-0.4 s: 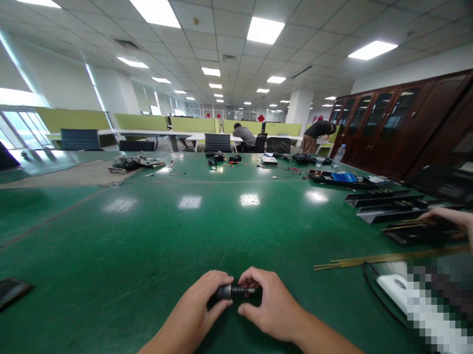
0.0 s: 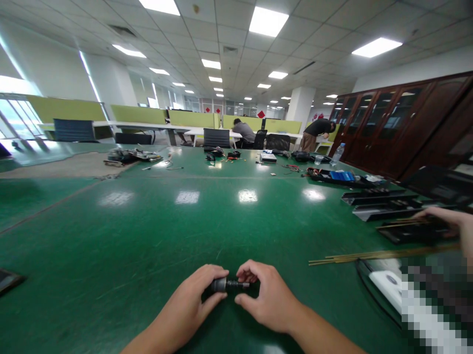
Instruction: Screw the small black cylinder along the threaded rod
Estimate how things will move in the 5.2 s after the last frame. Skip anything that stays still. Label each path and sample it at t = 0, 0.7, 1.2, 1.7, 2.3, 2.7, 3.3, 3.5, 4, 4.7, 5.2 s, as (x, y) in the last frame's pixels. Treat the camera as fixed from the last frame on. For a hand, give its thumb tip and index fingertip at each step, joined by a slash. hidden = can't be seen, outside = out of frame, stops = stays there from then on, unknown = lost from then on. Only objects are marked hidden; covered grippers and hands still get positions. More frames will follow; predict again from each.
right hand: (242, 300)/(239, 282) (241, 299)/(235, 285) (238, 297)/(233, 288) (237, 292)/(232, 290) (239, 291)/(234, 290) (238, 290)/(235, 289) (239, 288)/(236, 286) (239, 288)/(237, 286) (241, 285)/(238, 284) stops

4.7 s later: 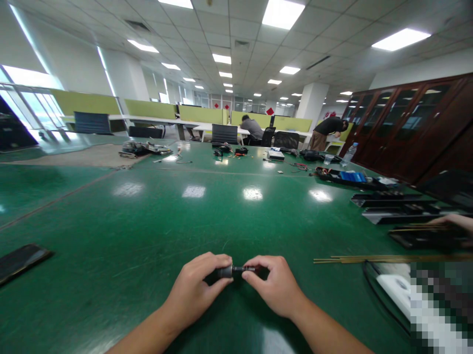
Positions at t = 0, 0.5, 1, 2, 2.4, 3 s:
small black and gray cylinder with threaded rod: (233, 271) (232, 271) (231, 269) (230, 268) (230, 267) (228, 262)
left hand: (227, 278)/(231, 264) (227, 278)/(231, 263) (225, 276)/(229, 261) (225, 275)/(229, 260) (225, 274)/(229, 259) (224, 271)/(226, 250)
right hand: (247, 273)/(244, 272) (247, 273)/(244, 272) (248, 270)/(245, 270) (251, 267)/(250, 269) (251, 266)/(251, 269) (257, 257)/(256, 263)

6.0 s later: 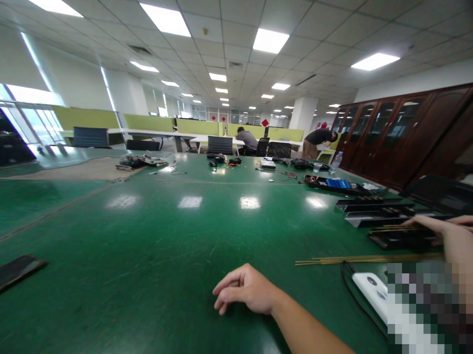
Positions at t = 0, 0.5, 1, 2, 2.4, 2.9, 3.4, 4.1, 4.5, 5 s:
small black and gray cylinder with threaded rod: hidden hidden (146, 253) (217, 273) stops
right hand: (221, 300)/(215, 297) (221, 301)/(215, 295) (230, 277)/(227, 272) (225, 283)/(223, 269) (224, 283)/(221, 277) (223, 282)/(222, 279) (224, 284)/(222, 279) (225, 281)/(223, 279) stops

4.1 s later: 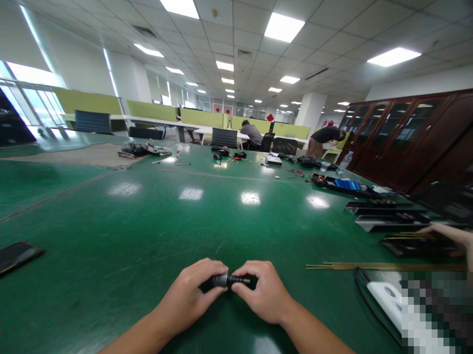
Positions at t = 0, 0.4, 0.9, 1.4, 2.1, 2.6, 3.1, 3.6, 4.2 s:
small black and gray cylinder with threaded rod: (228, 280) (227, 280) (227, 279) (227, 278) (225, 276) (224, 274) (224, 273) (223, 272) (222, 270)
left hand: (222, 286)/(228, 274) (221, 286)/(227, 273) (220, 285)/(226, 272) (221, 284)/(226, 271) (220, 282)/(225, 268) (219, 280)/(224, 267) (218, 280)/(223, 266) (219, 278)/(222, 264) (217, 277)/(221, 263)
right hand: (236, 286)/(233, 283) (236, 285)/(233, 283) (236, 284)/(235, 282) (236, 283)/(235, 282) (238, 280)/(236, 279) (240, 278)/(238, 278) (240, 277)/(238, 277) (241, 276)/(240, 276) (242, 273)/(241, 273)

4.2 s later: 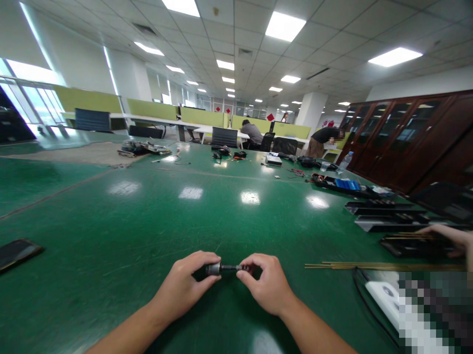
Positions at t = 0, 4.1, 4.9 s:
small black and gray cylinder with threaded rod: (221, 268) (161, 250) (225, 275)
left hand: (216, 275)/(220, 261) (170, 257)/(167, 239) (221, 280)/(225, 270)
right hand: (241, 272)/(240, 272) (233, 269)/(236, 272) (232, 282)/(230, 273)

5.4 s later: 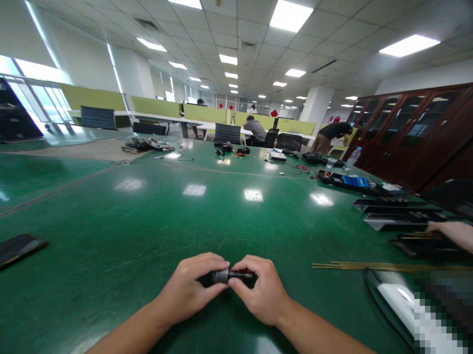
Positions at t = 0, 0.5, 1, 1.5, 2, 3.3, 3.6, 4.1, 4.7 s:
small black and gray cylinder with threaded rod: (228, 276) (228, 276) (228, 275) (227, 276) (226, 275) (224, 272) (224, 270) (223, 268) (222, 266)
left hand: (225, 283)/(230, 269) (225, 284)/(229, 268) (224, 283)/(229, 267) (222, 282)/(228, 266) (222, 282)/(227, 268) (221, 278)/(225, 263) (219, 276)/(224, 263) (219, 274)/(224, 261) (219, 272)/(223, 259)
right hand: (233, 281)/(233, 278) (233, 280)/(233, 278) (234, 280)/(235, 279) (234, 278)/(234, 278) (234, 278)/(234, 278) (237, 274)/(236, 276) (237, 273)/(237, 274) (239, 270)/(238, 273) (240, 268)/(239, 271)

